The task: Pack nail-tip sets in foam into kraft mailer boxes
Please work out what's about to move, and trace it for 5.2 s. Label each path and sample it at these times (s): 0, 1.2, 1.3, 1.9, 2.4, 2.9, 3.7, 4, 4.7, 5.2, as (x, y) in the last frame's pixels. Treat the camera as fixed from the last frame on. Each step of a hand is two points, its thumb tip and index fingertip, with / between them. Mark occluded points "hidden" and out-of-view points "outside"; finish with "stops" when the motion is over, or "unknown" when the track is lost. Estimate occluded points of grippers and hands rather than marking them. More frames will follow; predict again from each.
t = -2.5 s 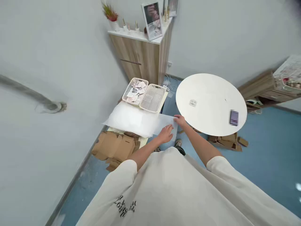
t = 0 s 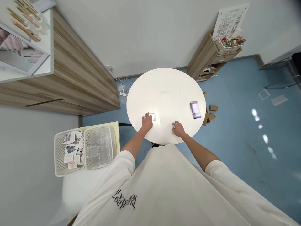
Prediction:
white foam sheet: (166, 123) (170, 121) (171, 121) (170, 118) (171, 114) (170, 113) (170, 117) (169, 120) (169, 117) (169, 113)
clear nail-tip case: (152, 117) (171, 115) (171, 116) (170, 116) (171, 115) hidden hidden hidden hidden hidden
left hand: (151, 123)/(152, 116) (170, 120)/(171, 115) (169, 120)/(171, 115) (166, 120)/(166, 118) (169, 120)/(171, 118) (168, 121)/(171, 117) (169, 124)/(170, 119) (169, 131)/(170, 125) (168, 121)/(168, 121) (167, 123)/(170, 115)
right hand: (174, 128)/(172, 124) (180, 128)/(176, 124) (180, 127)/(177, 125) (179, 123)/(177, 123) (177, 114)/(176, 115) (176, 112)/(176, 114) (176, 124)/(172, 120) (176, 128)/(172, 125) (173, 120)/(171, 120) (171, 116)/(170, 116)

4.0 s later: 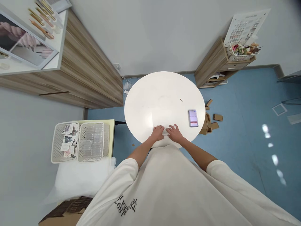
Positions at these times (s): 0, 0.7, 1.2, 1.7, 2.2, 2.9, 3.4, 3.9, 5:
white foam sheet: (164, 126) (164, 122) (165, 118) (164, 122) (163, 120) (160, 119) (158, 120) (158, 120) (162, 119)
left hand: (162, 136)/(164, 131) (162, 126)/(163, 126) (162, 128)/(165, 120) (163, 129)/(164, 120) (161, 132)/(166, 126) (160, 132)/(164, 124) (154, 128)/(151, 125) (156, 127)/(154, 125) (161, 128)/(163, 125)
right hand: (170, 135)/(166, 131) (167, 126)/(166, 125) (166, 122)/(166, 121) (172, 126)/(175, 124) (171, 126)/(173, 126) (165, 127)/(165, 124) (165, 128)/(163, 123) (165, 128)/(163, 123) (168, 131)/(164, 126)

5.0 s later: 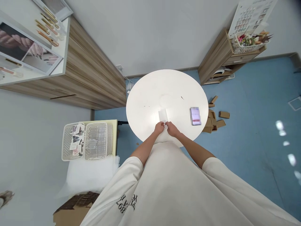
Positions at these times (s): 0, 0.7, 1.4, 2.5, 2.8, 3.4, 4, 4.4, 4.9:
white foam sheet: (163, 117) (164, 118) (163, 120) (155, 119) (139, 118) (136, 117) stops
left hand: (162, 127)/(165, 124) (162, 129)/(165, 122) (163, 125)/(164, 123) (153, 132)/(157, 122) (138, 130)/(140, 120) (136, 128)/(138, 119) (141, 139)/(141, 129) (144, 158)/(142, 149) (121, 190)/(115, 183)
right hand: (170, 129)/(165, 125) (171, 130)/(165, 125) (167, 125)/(165, 124) (161, 123)/(158, 119) (146, 124)/(142, 117) (146, 125)/(145, 119) (154, 134)/(152, 129) (155, 149)/(152, 144) (127, 176)/(123, 172)

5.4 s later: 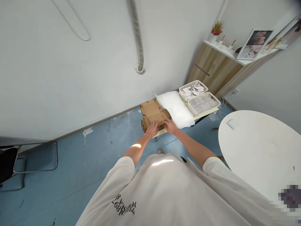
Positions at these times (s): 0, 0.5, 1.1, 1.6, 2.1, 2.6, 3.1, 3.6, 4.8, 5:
kraft mailer box: (154, 114) (154, 115) (154, 114) (152, 109) (176, 102) (245, 122) (257, 153) (257, 149) (249, 144) (250, 145)
left hand: (157, 129)/(158, 123) (153, 131)/(154, 127) (150, 128)/(149, 126) (148, 115)/(153, 113) (169, 104)/(175, 102) (242, 120)/(248, 122) (252, 152)/(256, 153) (245, 143)/(249, 146) (242, 146)/(242, 144) (243, 146)/(243, 144)
right hand: (166, 125)/(162, 122) (162, 124)/(161, 123) (164, 122)/(161, 122) (163, 114)/(159, 110) (186, 105)/(182, 100) (262, 131)/(258, 124) (272, 171)/(267, 162) (266, 166)/(261, 157) (255, 158)/(251, 158) (258, 159)/(252, 158)

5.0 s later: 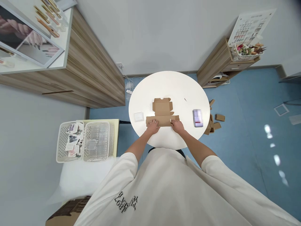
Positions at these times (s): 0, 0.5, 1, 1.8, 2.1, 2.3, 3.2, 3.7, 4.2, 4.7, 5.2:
left hand: (159, 127)/(159, 122) (162, 125)/(162, 123) (161, 125)/(163, 118) (161, 125)/(162, 123) (159, 126)/(161, 120) (153, 126)/(152, 117) (155, 123)/(156, 122) (155, 127)/(155, 125) (156, 126)/(158, 118) (158, 126)/(161, 117) (157, 127)/(161, 120)
right hand: (172, 124)/(171, 124) (173, 117)/(172, 116) (172, 111)/(170, 110) (168, 125)/(166, 116) (167, 125)/(166, 115) (167, 125)/(166, 115) (167, 125)/(166, 115) (167, 125)/(166, 114) (167, 126)/(166, 115) (168, 125)/(167, 115) (173, 124)/(174, 117)

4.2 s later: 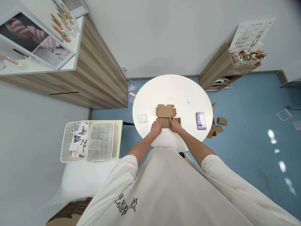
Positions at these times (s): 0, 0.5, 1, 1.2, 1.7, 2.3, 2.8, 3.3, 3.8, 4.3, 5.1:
white foam sheet: (142, 118) (142, 118) (142, 118) (142, 118) (142, 118) (142, 118) (142, 118) (142, 118) (142, 118) (143, 119) (166, 123)
left hand: (159, 127)/(161, 120) (161, 128)/(164, 119) (160, 129)/(164, 122) (161, 130)/(164, 122) (161, 129)/(163, 123) (160, 129)/(163, 123) (161, 129)/(163, 123) (161, 130)/(163, 124) (141, 118)/(137, 117) (143, 120)/(139, 119) (167, 126)/(164, 121)
right hand: (170, 128)/(169, 117) (172, 127)/(171, 117) (176, 126)/(177, 119) (177, 126)/(175, 120) (172, 126)/(173, 119) (174, 127)/(174, 126) (174, 127)/(174, 126) (172, 129)/(170, 119) stops

